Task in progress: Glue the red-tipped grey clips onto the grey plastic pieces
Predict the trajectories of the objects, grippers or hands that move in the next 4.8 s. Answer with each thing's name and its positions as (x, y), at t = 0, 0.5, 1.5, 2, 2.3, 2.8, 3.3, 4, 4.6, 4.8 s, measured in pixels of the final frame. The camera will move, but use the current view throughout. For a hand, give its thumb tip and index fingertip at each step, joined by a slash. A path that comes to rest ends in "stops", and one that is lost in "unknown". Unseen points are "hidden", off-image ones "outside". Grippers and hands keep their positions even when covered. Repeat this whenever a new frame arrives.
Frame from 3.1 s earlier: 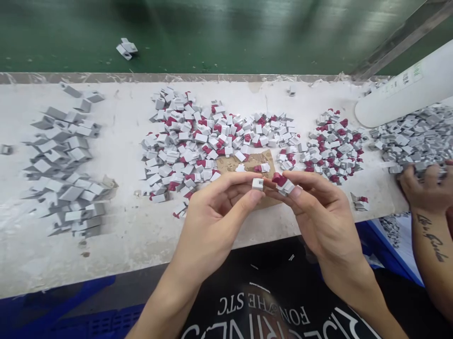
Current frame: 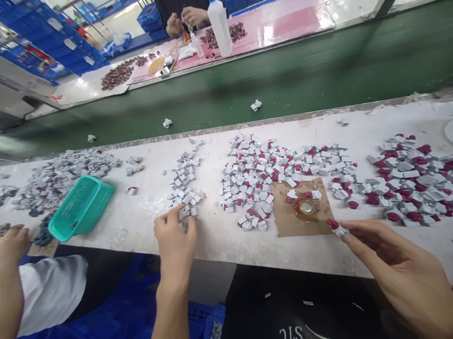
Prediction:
red-tipped grey clip: (338, 228) (330, 220) (314, 211) (334, 210) (336, 211) (317, 222) (302, 191) (286, 104) (263, 106) (263, 106)
grey plastic piece: hidden (218, 211) (225, 221) (258, 212) (308, 206) (305, 219) (293, 189) (283, 105) (258, 109) (258, 109)
red-tipped grey clip: hidden hidden hidden hidden hidden hidden hidden hidden (404, 161) (372, 182)
left hand: (190, 214)/(186, 205) (223, 213)/(219, 212) (237, 223)/(229, 217) (271, 215)/(267, 208) (324, 211)/(324, 204) (327, 220)/(328, 216) (322, 186)/(320, 183) (293, 93)/(291, 101) (336, 157)/(331, 138) (358, 195)/(357, 179)
right hand: (342, 234)/(339, 229) (337, 225)/(335, 219) (325, 214)/(316, 210) (336, 212)/(332, 204) (344, 210)/(339, 203) (332, 219)/(327, 213) (366, 180)/(355, 170) (386, 158)/(370, 155) (381, 157)/(373, 151) (374, 178)/(364, 171)

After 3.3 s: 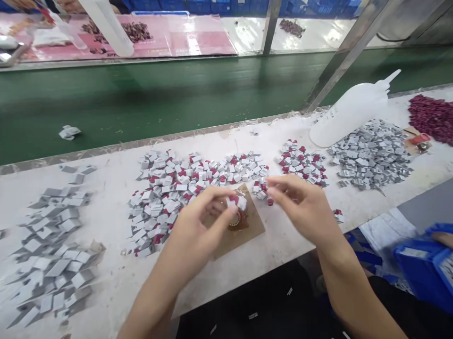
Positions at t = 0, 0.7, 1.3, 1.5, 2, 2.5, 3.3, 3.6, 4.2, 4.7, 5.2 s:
red-tipped grey clip: (240, 202) (212, 115) outside stops
grey plastic piece: (231, 202) (209, 116) outside stops
red-tipped grey clip: hidden hidden (294, 164) (268, 193) (231, 281) (233, 269) (233, 238) (231, 237) (231, 230) (238, 234) (238, 235)
grey plastic piece: hidden hidden hidden hidden hidden hidden (111, 261) (119, 257) (137, 246) (215, 239) (223, 236)
left hand: (236, 204)/(237, 199) (208, 111)/(208, 118) (243, 173)/(237, 155) (260, 206)/(259, 191) (238, 270)/(246, 262) (172, 269)/(177, 256) (108, 268)/(114, 260) (116, 265)/(115, 258) (138, 253)/(132, 247) (234, 232)/(234, 224) (236, 234)/(239, 228)
right hand: (269, 188)/(262, 180) (285, 163)/(276, 161) (278, 165)/(275, 159) (266, 189)/(263, 182) (243, 270)/(242, 263) (248, 258)/(250, 251) (251, 231)/(249, 228) (246, 229)/(243, 228) (245, 227)/(241, 227) (250, 226)/(246, 218) (247, 231)/(239, 227)

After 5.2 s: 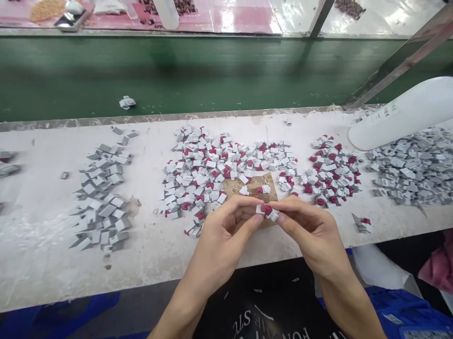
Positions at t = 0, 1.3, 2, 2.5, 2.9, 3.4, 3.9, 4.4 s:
red-tipped grey clip: (271, 213) (250, 95) (204, 99) stops
grey plastic piece: (260, 209) (248, 95) (210, 92) stops
red-tipped grey clip: hidden hidden (279, 212) (292, 220) (270, 217) (260, 211) (277, 210) (282, 210)
grey plastic piece: hidden hidden hidden hidden (137, 235) (187, 230) (243, 216) (266, 208)
left hand: (265, 213)/(267, 208) (251, 97)/(244, 94) (275, 210)/(277, 211) (120, 245)/(97, 243) (138, 237)/(131, 235) (189, 232)/(188, 224) (249, 218)/(251, 210) (274, 209)/(278, 203)
right hand: (275, 213)/(268, 207) (315, 135)/(309, 137) (275, 217)/(270, 204) (295, 220)/(293, 208) (280, 215)/(275, 208) (270, 213)/(263, 208) (285, 208)/(283, 201) (290, 209)/(288, 201)

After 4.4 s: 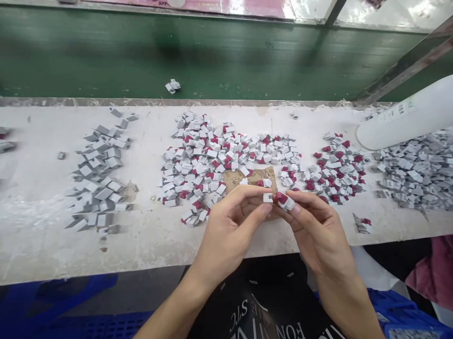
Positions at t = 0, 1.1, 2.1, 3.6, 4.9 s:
red-tipped grey clip: (285, 201) (264, 88) (106, 43) stops
grey plastic piece: (268, 198) (259, 89) (99, 46) stops
red-tipped grey clip: hidden (320, 160) (277, 197) (276, 210) (278, 203)
grey plastic piece: hidden hidden hidden (158, 211) (207, 209)
left hand: (275, 202)/(279, 196) (250, 101)/(251, 102) (277, 196)/(276, 196) (151, 217)/(147, 215) (210, 214)/(206, 208)
right hand: (291, 203)/(289, 194) (319, 155)/(315, 154) (274, 206)/(277, 200) (274, 217)/(274, 211) (280, 207)/(279, 201)

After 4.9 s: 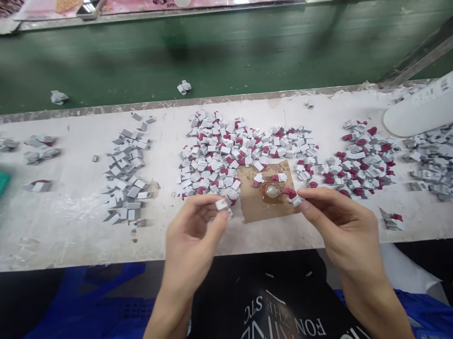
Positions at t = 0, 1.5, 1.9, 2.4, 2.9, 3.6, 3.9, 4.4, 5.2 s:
red-tipped grey clip: (294, 197) (265, 76) (269, 68) (182, 63) stops
grey plastic piece: (222, 203) (258, 77) (264, 71) (175, 68) stops
red-tipped grey clip: hidden hidden hidden hidden (329, 187) (313, 198) (312, 201) (317, 200) (350, 202)
grey plastic piece: hidden hidden hidden hidden hidden (165, 217) (175, 217) (197, 209) (305, 197)
left hand: (227, 207)/(223, 201) (261, 86)/(256, 83) (265, 75)/(254, 71) unknown
right hand: (298, 200)/(297, 194) (324, 192)/(309, 190) (335, 181)/(316, 184) (362, 181)/(350, 172) (314, 188)/(308, 183) (311, 199)/(307, 192) (309, 201)/(308, 196) (307, 202)/(307, 196) (312, 203)/(308, 197)

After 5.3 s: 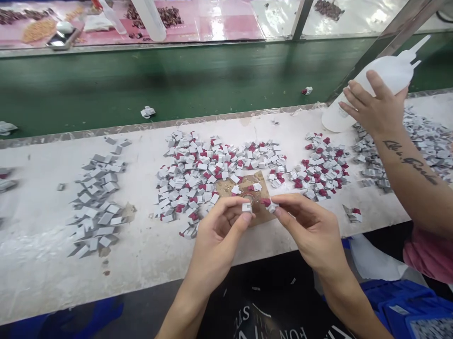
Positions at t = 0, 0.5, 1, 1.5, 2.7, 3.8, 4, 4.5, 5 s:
red-tipped grey clip: (270, 204) (248, 205) (249, 210) (248, 215) (241, 98) (219, 82) stops
grey plastic piece: (247, 207) (219, 210) (235, 209) (242, 213) (237, 99) (213, 85) stops
red-tipped grey clip: (307, 90) (307, 90) (307, 90) (307, 90) (265, 109) (271, 197) (266, 210) (285, 216) (276, 209)
left hand: (249, 209)/(249, 204) (228, 211)/(224, 207) (250, 206)/(250, 202) (256, 213)/(259, 207) (245, 101)/(237, 99) (265, 195)/(266, 197) (263, 207)/(264, 209) (131, 232)/(129, 222) (130, 228)/(125, 227)
right hand: (273, 208)/(268, 203) (262, 206)/(250, 206) (267, 206)/(265, 199) (262, 214)/(259, 207) (255, 94)/(256, 97) (268, 201)/(265, 185) (265, 215)/(259, 205) (280, 220)/(285, 210) (281, 214)/(279, 210)

